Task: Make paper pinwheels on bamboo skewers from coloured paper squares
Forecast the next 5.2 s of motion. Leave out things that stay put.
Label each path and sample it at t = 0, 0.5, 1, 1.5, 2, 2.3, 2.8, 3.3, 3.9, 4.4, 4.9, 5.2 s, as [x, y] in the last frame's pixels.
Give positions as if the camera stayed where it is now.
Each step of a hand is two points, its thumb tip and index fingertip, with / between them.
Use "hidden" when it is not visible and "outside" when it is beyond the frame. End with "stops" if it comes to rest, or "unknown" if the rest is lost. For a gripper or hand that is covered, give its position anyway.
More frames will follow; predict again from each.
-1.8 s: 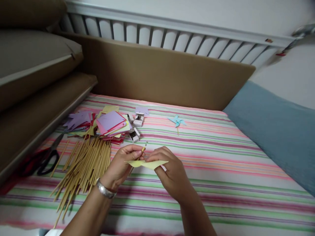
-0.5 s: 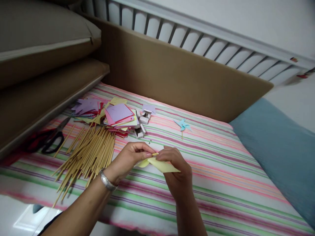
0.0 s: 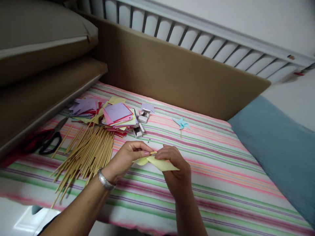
yellow paper pinwheel: [154, 162] [153, 162] [153, 161] [154, 158] [156, 163] [154, 161] [155, 162] [153, 160] [151, 156] [150, 149] [139, 134] [163, 125]
bamboo skewer: [146, 157] [146, 156] [147, 157] [139, 167] [141, 166] [144, 164] [144, 164] [146, 160] [140, 165] [142, 165] [139, 157] [162, 143]
left hand: [152, 153]/[153, 153] [152, 154]/[154, 153] [152, 154]/[153, 153] [153, 157]/[154, 155] [152, 157]/[154, 153] [152, 157]/[155, 153] [152, 157]/[154, 154] [152, 157]/[153, 156] [151, 157]/[151, 157] [151, 152]/[150, 147] [140, 139]/[137, 134] [139, 138]/[136, 133]
right hand: [159, 159]/[157, 161] [159, 159]/[156, 160] [158, 158]/[156, 158] [158, 155]/[159, 153] [158, 161]/[160, 161] [157, 158]/[158, 159] [157, 158]/[159, 159] [157, 157]/[159, 157] [155, 155]/[159, 152] [157, 149]/[159, 143] [136, 164]/[138, 164] [159, 148]/[159, 152]

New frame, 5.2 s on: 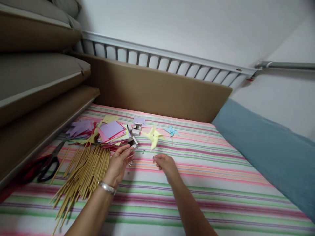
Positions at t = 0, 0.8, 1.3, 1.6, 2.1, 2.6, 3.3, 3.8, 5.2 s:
yellow paper pinwheel: [153, 136] [165, 130] stops
bamboo skewer: [154, 151] [167, 139] stops
purple pinwheel paper: [140, 121] [140, 121] [140, 121] [140, 121] [139, 121] [147, 120] [129, 156] [132, 155] [132, 154]
left hand: [132, 150]/[130, 146] [106, 140]/[103, 137] [100, 140]/[98, 138] [99, 140]/[97, 138] [96, 141]/[93, 139] [103, 140]/[102, 138] [128, 152]/[130, 152] [131, 152]/[132, 152] [132, 154]/[130, 152]
right hand: [152, 157]/[153, 160] [156, 133]/[156, 134] [144, 122]/[144, 124] unknown

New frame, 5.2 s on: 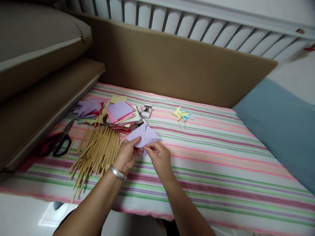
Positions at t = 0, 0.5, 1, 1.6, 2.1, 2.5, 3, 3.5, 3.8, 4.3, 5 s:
purple pinwheel paper: [143, 137] [150, 141] [147, 139] [149, 140] [151, 143] [154, 148] [154, 145] [137, 137] [140, 139] [148, 143] [149, 146]
left hand: [143, 137]/[141, 135] [149, 140]/[147, 138] [148, 143]/[146, 138] [150, 143]/[149, 141] [151, 145]/[147, 139] [154, 148]/[150, 141] [152, 145]/[151, 144] [138, 136]/[135, 138] [140, 140]/[137, 140] [148, 145]/[146, 146] [150, 148]/[147, 149]
right hand: [146, 147]/[145, 148] [150, 145]/[149, 146] [148, 148]/[146, 149] [151, 143]/[151, 145] [155, 142]/[159, 134] [153, 147]/[156, 133] [154, 144]/[158, 133] [151, 150]/[146, 145] [149, 149]/[146, 149] [148, 147]/[148, 149] [149, 148]/[152, 142]

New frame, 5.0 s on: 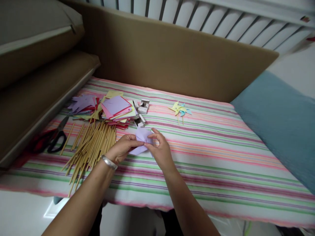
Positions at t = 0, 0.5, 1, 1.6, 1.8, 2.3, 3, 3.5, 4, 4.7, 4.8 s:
purple pinwheel paper: [143, 140] [146, 144] [150, 153] [153, 140] [151, 140] [136, 135] [144, 141] [144, 142] [147, 148] [154, 141] [153, 141]
left hand: [146, 143]/[143, 144] [145, 144]/[143, 146] [149, 153]/[148, 153] [154, 140]/[154, 139] [152, 140]/[152, 138] [136, 133]/[135, 133] [144, 142]/[143, 141] [145, 144]/[145, 144] [146, 151]/[146, 152] [153, 141]/[152, 140] [153, 141]/[152, 141]
right hand: [145, 143]/[148, 137] [146, 145]/[151, 129] [150, 152]/[147, 138] [154, 137]/[157, 130] [153, 138]/[156, 130] [146, 149]/[140, 141] [147, 144]/[146, 144] [147, 144]/[147, 145] [150, 148]/[149, 136] [155, 140]/[158, 133] [154, 140]/[158, 134]

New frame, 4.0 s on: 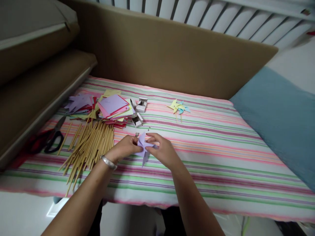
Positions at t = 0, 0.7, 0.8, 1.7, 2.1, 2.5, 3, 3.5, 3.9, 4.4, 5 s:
purple pinwheel paper: [145, 146] [151, 140] [150, 140] [132, 133] [142, 138] [144, 140] [144, 140] [120, 123] [112, 125] [120, 127] [141, 134]
metal thumbtack: hidden hidden hidden hidden hidden hidden hidden [149, 128] [149, 129] [150, 129] [145, 137]
left hand: [143, 150]/[144, 151] [150, 140]/[149, 138] [150, 140]/[150, 139] [132, 131]/[132, 132] [143, 138]/[141, 139] [144, 141]/[144, 140] [145, 141]/[145, 140] [121, 124]/[120, 122] [111, 125]/[112, 123] [119, 128]/[120, 125] [141, 134]/[140, 133]
right hand: [148, 147]/[146, 135] [152, 138]/[155, 131] [151, 138]/[155, 132] [141, 145]/[135, 145] [145, 141]/[144, 142] [147, 141]/[146, 142] [147, 140]/[146, 142] [159, 131]/[156, 131] [149, 131]/[145, 131] [151, 132]/[149, 133] [147, 136]/[145, 137]

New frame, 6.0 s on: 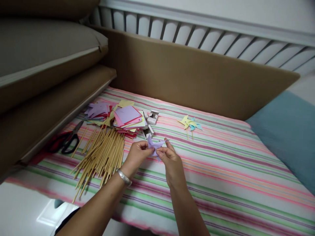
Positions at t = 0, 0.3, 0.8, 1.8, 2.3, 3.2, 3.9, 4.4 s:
purple pinwheel paper: [156, 147] [156, 147] [156, 149] [157, 151] [157, 152] [153, 156] [168, 159] [172, 162]
bamboo skewer: [79, 144] [79, 144] [79, 144] hidden hidden hidden hidden [113, 142]
left hand: [156, 149]/[156, 149] [157, 149]/[155, 151] [157, 150]/[155, 151] [160, 152]/[157, 151] [160, 152]/[156, 152] [157, 159]/[155, 155] unknown
right hand: [157, 151]/[156, 150] [157, 151]/[156, 150] [157, 151]/[159, 151] [159, 152]/[161, 151] [158, 152]/[161, 151] [154, 156]/[154, 152] [170, 157]/[168, 152] [175, 162]/[171, 157]

